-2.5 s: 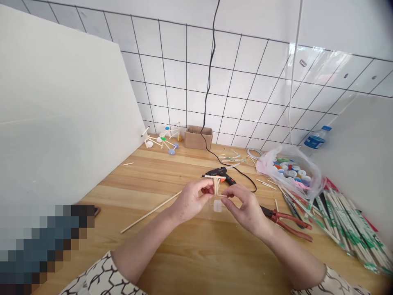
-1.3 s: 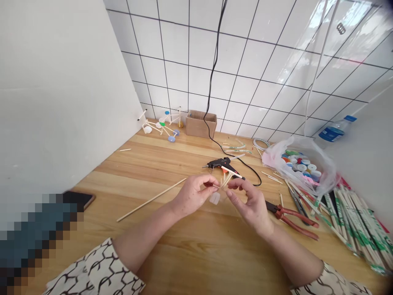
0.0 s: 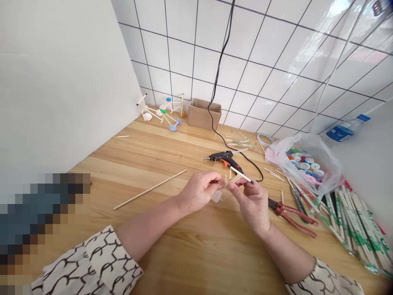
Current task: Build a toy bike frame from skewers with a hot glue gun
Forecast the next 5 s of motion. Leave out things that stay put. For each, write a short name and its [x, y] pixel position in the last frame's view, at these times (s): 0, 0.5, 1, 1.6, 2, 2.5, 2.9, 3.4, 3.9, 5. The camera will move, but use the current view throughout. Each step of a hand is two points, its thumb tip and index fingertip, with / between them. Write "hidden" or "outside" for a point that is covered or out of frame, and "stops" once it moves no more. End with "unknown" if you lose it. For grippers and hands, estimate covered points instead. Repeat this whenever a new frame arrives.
skewer bike frame with white cap wheel: [231, 181] [231, 181] [232, 180] [226, 173] [227, 173] [227, 174] [229, 173] [228, 174] [233, 170] [228, 169]
left hand: [222, 184]/[225, 189] [221, 184]/[224, 189] [223, 183]/[225, 188] [218, 175]/[219, 178] [219, 179]/[221, 178] [219, 179]/[222, 176] [218, 173]/[219, 173] [218, 174]/[219, 177] [219, 173]/[218, 168] [223, 177]/[220, 182]
right hand: [229, 184]/[232, 187] [229, 185]/[233, 187] [230, 183]/[233, 185] [231, 187]/[232, 183] [234, 185]/[233, 188] [233, 186]/[232, 190] [235, 186]/[235, 190] [235, 187]/[235, 192] [237, 183]/[238, 189] [223, 185]/[218, 185]

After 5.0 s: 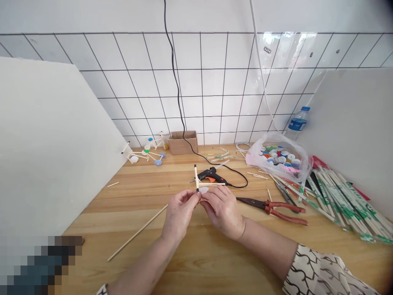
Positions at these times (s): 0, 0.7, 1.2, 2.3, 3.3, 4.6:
skewer bike frame with white cap wheel: [204, 184] [202, 191] [206, 196] [208, 197] [207, 196] [191, 183]
left hand: [202, 193]/[202, 199] [195, 197]/[194, 205] [199, 203]/[197, 208] [201, 199]/[200, 203] [200, 197]/[199, 201] [187, 186]/[185, 192]
right hand: [202, 200]/[199, 202] [213, 192]/[213, 190] [211, 193]/[210, 188] [210, 195]/[212, 196] [213, 191]/[216, 189] [263, 153]/[266, 170]

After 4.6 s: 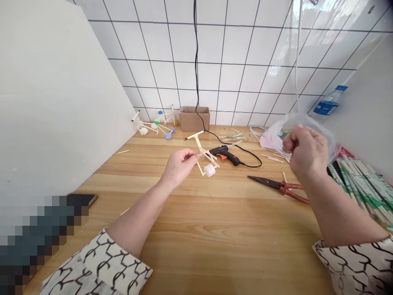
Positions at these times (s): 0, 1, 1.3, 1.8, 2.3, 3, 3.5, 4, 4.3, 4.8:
skewer bike frame with white cap wheel: [204, 155] [215, 176] [215, 176] [208, 173] stops
short wooden skewer piece: [284, 176] [284, 176] [284, 176] [284, 176] [284, 176] [284, 176] [284, 176] [284, 176] [265, 185] [225, 201]
left hand: [200, 155]/[198, 162] [211, 170]/[211, 169] [212, 170]/[211, 168] [213, 187]/[210, 192] [206, 204]/[214, 199] [204, 206]/[215, 199] [204, 205]/[215, 199] [208, 206]/[214, 204] [210, 208]/[213, 212] [216, 204]/[216, 206]
right hand: [294, 124]/[293, 144] [233, 191]/[238, 197] [237, 195]/[239, 198] [235, 196]/[228, 197] [228, 200]/[220, 199] [227, 202]/[220, 199] [230, 199]/[224, 200] [283, 171]/[292, 178] [285, 177]/[290, 184] [234, 202]/[234, 207]

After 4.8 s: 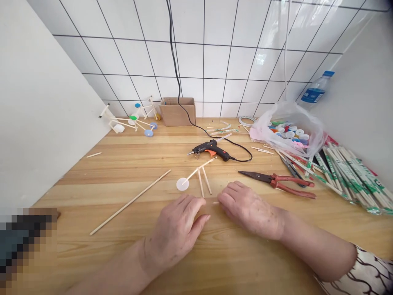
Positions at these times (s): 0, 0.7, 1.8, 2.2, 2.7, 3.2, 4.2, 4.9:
short wooden skewer piece: [216, 203] [211, 205] [209, 196] stops
left hand: [204, 210]/[205, 211] [201, 206]/[200, 216] [197, 199]/[197, 205] [197, 199]/[196, 206] [198, 200]/[197, 207] [198, 200]/[197, 206] [199, 202]/[201, 202] [203, 206]/[206, 196]
right hand: [225, 202]/[225, 208] [219, 204]/[219, 208] [222, 190]/[222, 195] [222, 191]/[222, 195] [222, 189]/[222, 195] [223, 188]/[222, 193] [224, 193]/[215, 191] [217, 195]/[207, 193]

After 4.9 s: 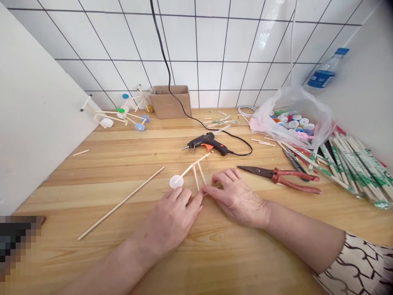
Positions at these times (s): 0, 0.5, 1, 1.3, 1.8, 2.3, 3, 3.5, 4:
left hand: [199, 206]/[202, 195] [198, 206]/[201, 196] [198, 206]/[200, 198] [195, 205]/[200, 197] [196, 205]/[199, 198] [198, 206]/[200, 198] [192, 202]/[192, 207] [193, 201]/[194, 204] [192, 203]/[195, 205]
right hand: [215, 193]/[204, 191] [215, 194]/[204, 191] [215, 194]/[205, 192] [215, 194]/[204, 192] [215, 195]/[204, 192] [218, 191]/[211, 189] [222, 185]/[219, 191] [225, 183]/[219, 187] [222, 188]/[220, 192]

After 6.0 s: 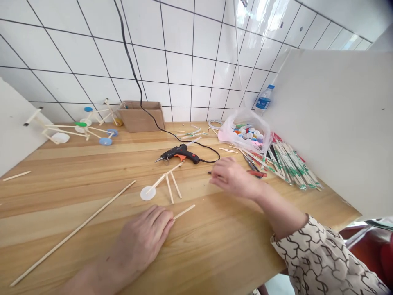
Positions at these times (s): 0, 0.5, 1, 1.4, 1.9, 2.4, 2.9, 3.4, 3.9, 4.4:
short wooden skewer piece: [184, 212] [186, 211] [187, 212] [187, 212] [185, 209] [188, 213] [186, 212] [195, 210] [200, 210] [200, 206]
short wooden skewer piece: hidden hidden [244, 181] [244, 181] [202, 209] [185, 219] [187, 215] [195, 212] [201, 211] [201, 207]
left hand: [171, 219]/[172, 225] [167, 219]/[177, 221] [166, 218]/[177, 224] [170, 219]/[175, 226] [176, 219]/[173, 233] [179, 223]/[177, 238] [179, 223]/[176, 237] [176, 217]/[176, 230] [177, 222]/[177, 235] [176, 223]/[176, 236]
right hand: [208, 181]/[215, 185] [230, 178]/[231, 176] [235, 171]/[235, 171] [245, 178]/[245, 178] [199, 199]/[204, 202] [188, 204]/[195, 210] [186, 207]/[186, 210] [199, 207]/[198, 213] [199, 211]/[200, 218] [201, 209]/[199, 216]

